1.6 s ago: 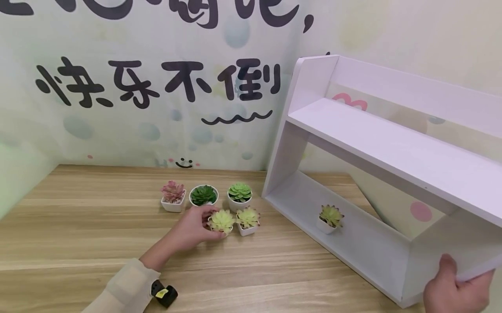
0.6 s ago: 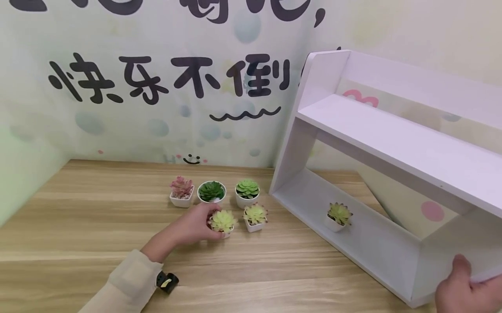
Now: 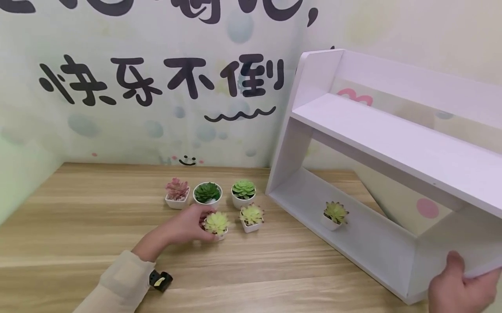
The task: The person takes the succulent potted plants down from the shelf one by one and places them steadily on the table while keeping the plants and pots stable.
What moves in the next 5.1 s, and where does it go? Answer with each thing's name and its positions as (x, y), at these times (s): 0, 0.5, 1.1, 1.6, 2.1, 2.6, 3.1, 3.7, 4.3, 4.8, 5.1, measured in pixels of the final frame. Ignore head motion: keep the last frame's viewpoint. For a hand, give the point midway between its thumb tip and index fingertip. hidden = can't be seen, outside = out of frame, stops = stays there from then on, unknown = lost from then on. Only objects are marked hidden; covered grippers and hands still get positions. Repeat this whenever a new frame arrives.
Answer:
left hand: (218, 226) (216, 226) (217, 226) (217, 226) (215, 224) (214, 220) (208, 216) (223, 207) (267, 217) (300, 220) (307, 217)

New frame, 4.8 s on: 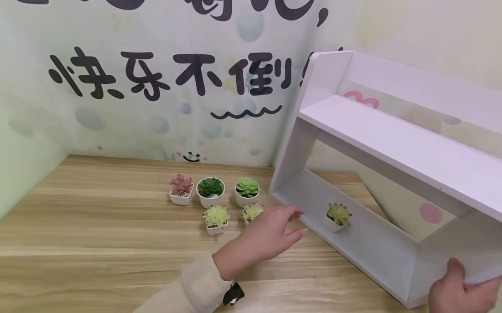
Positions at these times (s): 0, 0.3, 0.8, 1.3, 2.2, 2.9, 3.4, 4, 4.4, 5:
pale green succulent in square white pot: (337, 217) (337, 217) (337, 217) (337, 217) (337, 217) (336, 216) (337, 216) (339, 214) (340, 213) (348, 211)
left hand: (304, 221) (310, 218) (312, 206) (315, 209) (330, 213) (338, 214) (339, 215) (341, 213) (344, 212) (351, 212)

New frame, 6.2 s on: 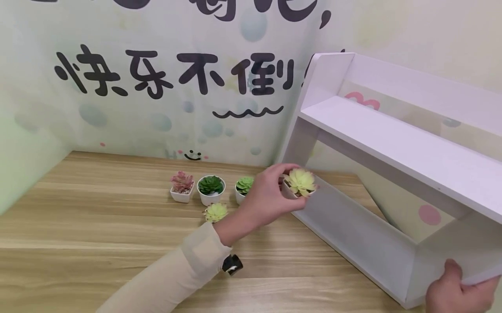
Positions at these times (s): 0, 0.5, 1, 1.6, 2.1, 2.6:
pale green succulent in square white pot: (300, 185) (264, 180) (228, 183) (200, 191) (188, 198) hidden
left hand: (301, 184) (265, 178) (231, 180) (203, 183) (190, 195) unknown

